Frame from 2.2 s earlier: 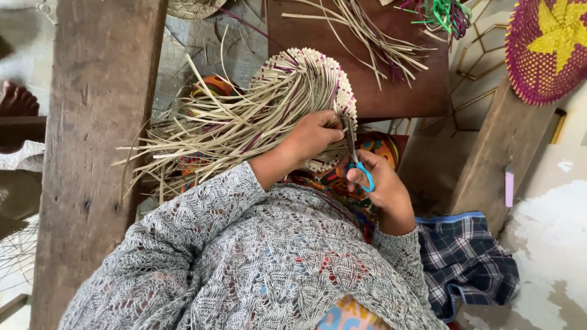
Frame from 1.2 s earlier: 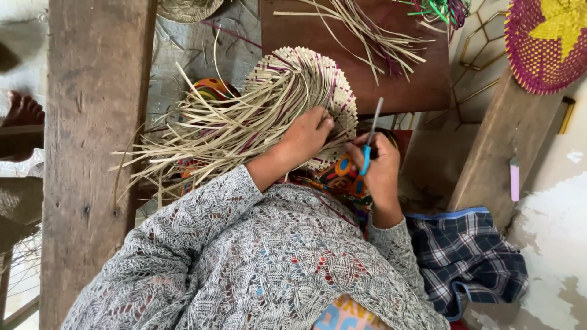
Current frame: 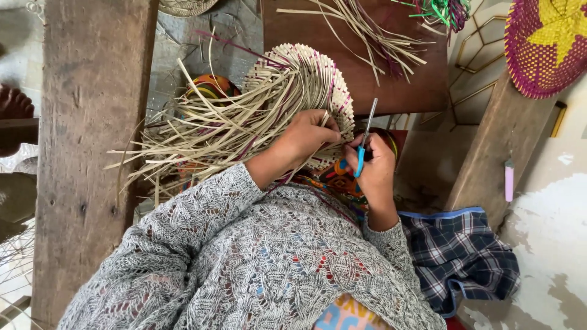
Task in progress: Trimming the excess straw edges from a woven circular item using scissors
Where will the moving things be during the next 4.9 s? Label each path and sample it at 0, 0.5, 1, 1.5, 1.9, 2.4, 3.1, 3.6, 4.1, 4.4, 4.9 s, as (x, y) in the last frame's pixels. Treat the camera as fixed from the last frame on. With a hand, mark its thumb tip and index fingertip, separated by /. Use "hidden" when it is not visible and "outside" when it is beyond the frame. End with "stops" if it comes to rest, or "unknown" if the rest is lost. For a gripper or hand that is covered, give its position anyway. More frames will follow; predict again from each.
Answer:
blue-handled scissors: (364, 140) (352, 166) (349, 158) (349, 156) (369, 142) (367, 142) (358, 166) (349, 165) (346, 159) (346, 157) (368, 144)
left hand: (338, 136)/(337, 135) (338, 134)/(338, 133) (340, 137)/(339, 134) (337, 137)/(338, 133) (341, 134)/(337, 123) (336, 130)/(328, 137) (333, 129)/(336, 127) (332, 128)/(333, 127) (336, 133)/(338, 133) (338, 133)/(339, 134) (328, 121)/(331, 121)
right hand: (345, 148)/(351, 144) (340, 186)/(341, 176) (338, 169)/(333, 167) (337, 168)/(337, 168) (349, 146)/(357, 143) (346, 147)/(352, 145) (340, 185)/(343, 171) (342, 184)/(338, 175) (332, 170)/(330, 164) (330, 169)/(331, 165) (342, 146)/(352, 143)

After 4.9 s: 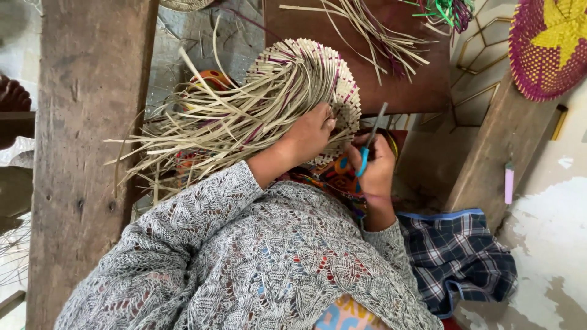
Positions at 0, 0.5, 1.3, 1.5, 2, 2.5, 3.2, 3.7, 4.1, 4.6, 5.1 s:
blue-handled scissors: (370, 142) (367, 138) (347, 160) (347, 155) (345, 149) (363, 135) (362, 137) (360, 138) (359, 139) (362, 146) (348, 156)
left hand: (330, 118)/(332, 118) (340, 130)/(340, 128) (342, 125)/(325, 109) (336, 127)/(335, 121) (335, 128)/(335, 128) (329, 109)/(332, 111) (340, 126)/(337, 122) (335, 128)/(338, 121) (336, 131)/(338, 119) (339, 118)/(330, 124) (336, 117)/(330, 122)
right hand: (344, 144)/(354, 141) (344, 142)/(352, 139) (336, 176)/(337, 166) (335, 168)/(334, 161) (331, 160)/(331, 157) (338, 144)/(350, 138) (339, 142)/(347, 140) (338, 142)/(345, 141) (337, 143)/(345, 142) (337, 153)/(349, 144) (334, 171)/(334, 167)

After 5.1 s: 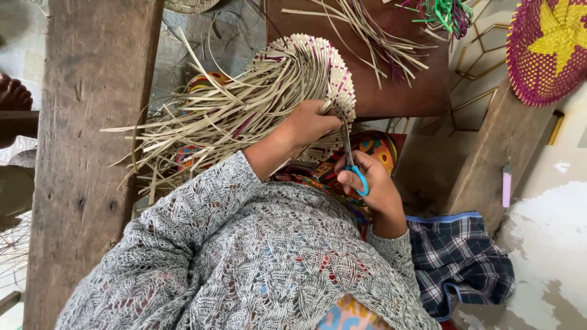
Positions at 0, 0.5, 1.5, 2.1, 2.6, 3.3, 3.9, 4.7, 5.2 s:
blue-handled scissors: (349, 159) (347, 150) (364, 137) (365, 138) (348, 159) (346, 148) (362, 138) (356, 143) (345, 160)
left hand: (338, 121)/(332, 125) (341, 122)/(330, 126) (339, 128)/(326, 126) (339, 129)/(336, 126) (338, 113)/(336, 115) (339, 123)/(338, 124) (334, 102)/(330, 110) (340, 126)/(339, 126) (337, 117)/(330, 123)
right hand: (335, 173)/(335, 169) (331, 158)/(333, 162) (340, 139)/(349, 140) (342, 141)/(351, 139) (336, 176)/(336, 169) (333, 154)/(332, 161) (337, 140)/(350, 141) (338, 149)/(344, 145) (333, 175)/(334, 170)

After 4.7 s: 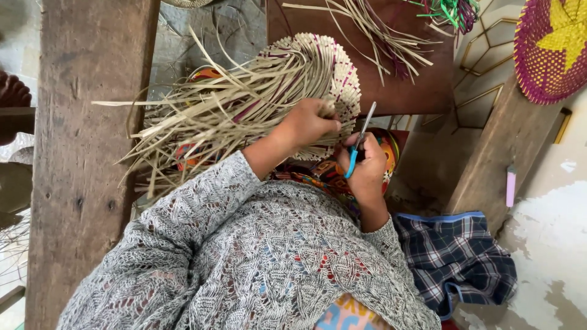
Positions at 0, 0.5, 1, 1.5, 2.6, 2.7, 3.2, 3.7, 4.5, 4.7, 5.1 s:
blue-handled scissors: (358, 142) (347, 160) (348, 149) (345, 148) (356, 138) (357, 144) (348, 158) (347, 147) (365, 139) (361, 135) (361, 135)
left hand: (341, 125)/(340, 125) (338, 116)/(332, 122) (338, 119)/(331, 125) (337, 118)/(332, 125) (341, 121)/(337, 102) (345, 121)/(339, 102) (336, 115)/(323, 105) (338, 114)/(340, 111) (332, 105)/(334, 112) (337, 114)/(331, 112) (338, 130)/(336, 127)
right hand: (340, 148)/(346, 144) (334, 175)/(335, 169) (336, 156)/(332, 162) (332, 154)/(333, 162) (332, 141)/(344, 138) (332, 149)/(348, 142) (340, 174)/(337, 168) (342, 157)/(335, 155) (338, 145)/(350, 144) (335, 139)/(348, 139) (337, 137)/(348, 137)

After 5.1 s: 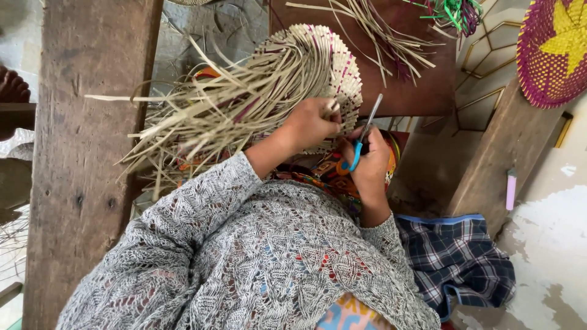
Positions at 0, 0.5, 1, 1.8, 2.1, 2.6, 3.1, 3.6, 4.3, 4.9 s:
blue-handled scissors: (363, 135) (346, 158) (345, 147) (356, 146) (360, 134) (361, 137) (345, 152) (346, 142) (360, 140) (357, 131)
left hand: (340, 130)/(338, 127) (333, 116)/(334, 115) (335, 116)/(336, 117) (333, 116)/(333, 116) (339, 118)/(326, 116) (335, 117)/(330, 113) (332, 110)/(328, 109) (332, 117)/(329, 110) (330, 113)/(330, 111) (340, 115)/(330, 103)
right hand: (338, 137)/(350, 137) (334, 174)/(334, 165) (334, 156)/(331, 153) (335, 155)/(342, 151) (334, 137)/(347, 134) (338, 141)/(350, 135) (336, 168)/(332, 160) (338, 152)/(334, 145) (339, 153)/(345, 145) (335, 133)/(341, 133)

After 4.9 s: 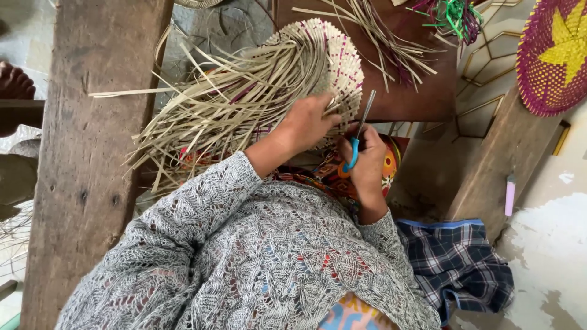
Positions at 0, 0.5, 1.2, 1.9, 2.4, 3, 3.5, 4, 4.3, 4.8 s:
blue-handled scissors: (359, 133) (371, 137) (349, 141) (348, 140) (364, 133) (367, 132) (361, 134) (360, 135) (358, 136) (366, 147)
left hand: (342, 117)/(333, 105) (335, 111)/(327, 108) (339, 115)/(326, 111) (335, 116)/(330, 113) (341, 118)/(338, 110) (343, 123)/(339, 121) (337, 102)/(330, 120) (340, 115)/(329, 114) (347, 127)/(334, 129) (339, 118)/(336, 122)
right hand: (337, 135)/(343, 135) (346, 145)/(354, 139) (341, 151)/(334, 148) (336, 150)/(335, 147) (340, 135)/(353, 130) (346, 135)/(355, 131) (341, 138)/(350, 135) (340, 138)/(350, 136) (345, 143)/(353, 141) (339, 158)/(349, 147)

